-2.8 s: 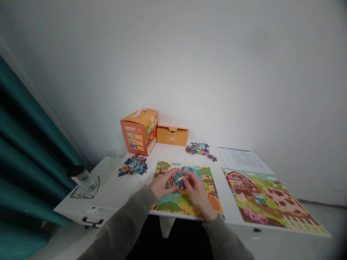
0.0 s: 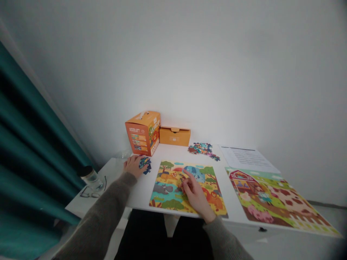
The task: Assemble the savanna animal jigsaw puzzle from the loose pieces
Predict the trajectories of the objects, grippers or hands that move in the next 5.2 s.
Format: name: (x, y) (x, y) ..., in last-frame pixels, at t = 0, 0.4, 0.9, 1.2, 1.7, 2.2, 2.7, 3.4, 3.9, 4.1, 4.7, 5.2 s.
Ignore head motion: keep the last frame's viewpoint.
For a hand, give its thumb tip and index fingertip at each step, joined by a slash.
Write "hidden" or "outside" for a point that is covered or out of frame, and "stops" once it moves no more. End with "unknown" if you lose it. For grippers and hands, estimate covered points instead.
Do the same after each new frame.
savanna animal puzzle: (188, 187) (188, 187) (185, 187) (190, 187) (196, 187) (200, 187) (201, 187) (188, 187) (185, 187) stops
blue and yellow puzzle piece: (145, 162) (145, 161) (153, 161) (153, 161) (153, 161) (153, 161) (153, 161) (153, 161) (153, 161) (153, 161) (154, 161) (168, 164)
left hand: (146, 165)/(145, 158) (145, 163)/(145, 157) (155, 187)/(157, 178) (163, 188)/(163, 180) (169, 194)/(171, 185) (172, 196)/(175, 186) (173, 197)/(176, 187) (162, 192)/(163, 186) (167, 212)/(171, 192) (168, 212)/(171, 194) (155, 163)/(156, 161) (169, 168)/(169, 164)
right hand: (185, 182)/(183, 172) (185, 183)/(183, 172) (208, 183)/(204, 176) (218, 187)/(218, 181) (216, 189)/(216, 181) (220, 188)/(220, 181) (221, 188)/(221, 181) (206, 189)/(207, 181) (201, 188)/(202, 180) stops

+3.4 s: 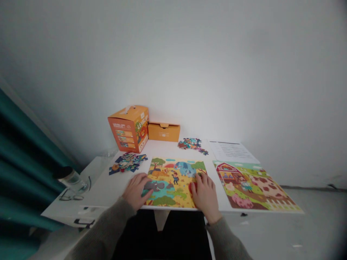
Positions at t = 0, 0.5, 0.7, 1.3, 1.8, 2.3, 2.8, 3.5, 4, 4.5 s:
blue and yellow puzzle piece: (142, 157) (142, 157) (142, 157) (142, 158) (156, 161) (166, 170) (170, 168) stops
left hand: (150, 190)/(151, 183) (156, 209)/(159, 189) (157, 209)/(159, 191) (144, 160)/(144, 158) (158, 165)/(158, 161) (165, 173)/(167, 167) (166, 171)/(167, 163) (165, 169)/(166, 166) stops
right hand: (195, 183)/(196, 175) (190, 182)/(191, 175) (190, 183)/(191, 174) (190, 183)/(191, 174) (191, 182)/(191, 174) (181, 174)/(180, 165) (174, 167)/(173, 164) (175, 164)/(173, 160) (171, 170)/(171, 160) (170, 172)/(171, 160)

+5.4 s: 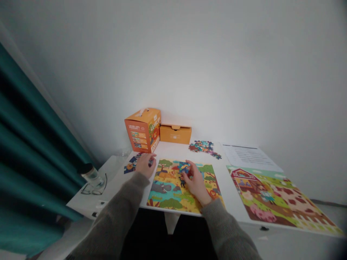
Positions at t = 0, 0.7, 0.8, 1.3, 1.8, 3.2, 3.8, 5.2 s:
blue and yellow puzzle piece: (184, 167) (185, 167) (185, 167) (185, 166) (186, 166) (177, 172) (184, 164) (183, 166)
left hand: (154, 159)/(156, 157) (142, 161)/(143, 161) (142, 162)/(143, 161) (152, 166)/(154, 159) (164, 163)/(165, 159) (163, 158)/(165, 158) (172, 164)/(172, 164) (153, 165)/(155, 160)
right hand: (185, 172)/(186, 162) (185, 172)/(187, 161) (185, 172)/(187, 161) (185, 172)/(187, 161) (186, 170)/(187, 160) (179, 178)/(178, 168) (185, 168)/(185, 161) (185, 169)/(185, 165)

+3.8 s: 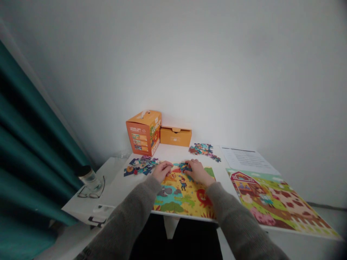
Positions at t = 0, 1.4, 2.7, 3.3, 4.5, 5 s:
purple, teal and white puzzle piece: hidden (154, 163) (182, 172) (185, 175) (182, 170) (183, 172)
left hand: (173, 167)/(173, 167) (154, 167)/(155, 163) (178, 176)/(182, 170) (182, 180)/(183, 168) (181, 178)/(178, 166) (178, 169)/(178, 163)
right hand: (186, 171)/(185, 164) (186, 173)/(185, 168) (186, 169)/(186, 174) (187, 167)/(188, 173) (187, 167)/(189, 174) (188, 171)/(191, 178)

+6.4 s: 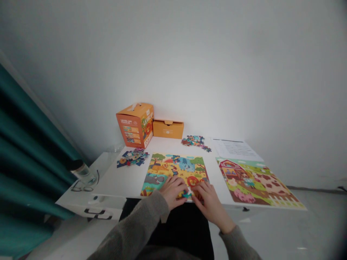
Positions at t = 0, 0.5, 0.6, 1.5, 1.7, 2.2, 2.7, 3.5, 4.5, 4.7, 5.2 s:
white and teal puzzle piece: hidden hidden hidden hidden hidden hidden (133, 160) (175, 177) (185, 193) stops
left hand: (185, 199)/(186, 193) (186, 200)/(187, 194) (186, 199)/(186, 195) (149, 165)/(151, 164) (134, 159)/(133, 154) (133, 158)/(130, 155) (136, 163)/(133, 160) (175, 184)/(171, 177) (188, 200)/(186, 193) stops
right hand: (195, 195)/(192, 193) (192, 199)/(192, 191) (192, 198)/(192, 192) (192, 196)/(191, 191) (192, 196)/(192, 191) (193, 196)/(192, 190) (193, 196)/(192, 191) (190, 181)/(191, 166) (197, 188)/(195, 187) (197, 188)/(195, 187) (200, 200)/(196, 194)

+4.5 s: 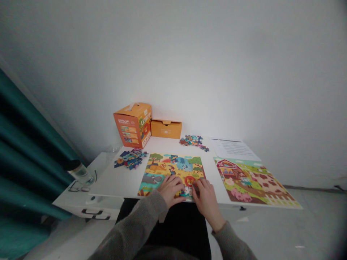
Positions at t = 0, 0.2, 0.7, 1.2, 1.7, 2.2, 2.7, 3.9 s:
left hand: (185, 200)/(184, 192) (185, 200)/(184, 192) (185, 200)/(184, 192) (184, 200)/(184, 193) (183, 199)/(183, 193) (183, 199)/(183, 194) (141, 165)/(142, 164) (134, 166)/(138, 159)
right hand: (195, 187)/(193, 186) (194, 187)/(193, 186) (197, 199)/(193, 194) (195, 199)/(192, 194) (194, 199)/(192, 194) stops

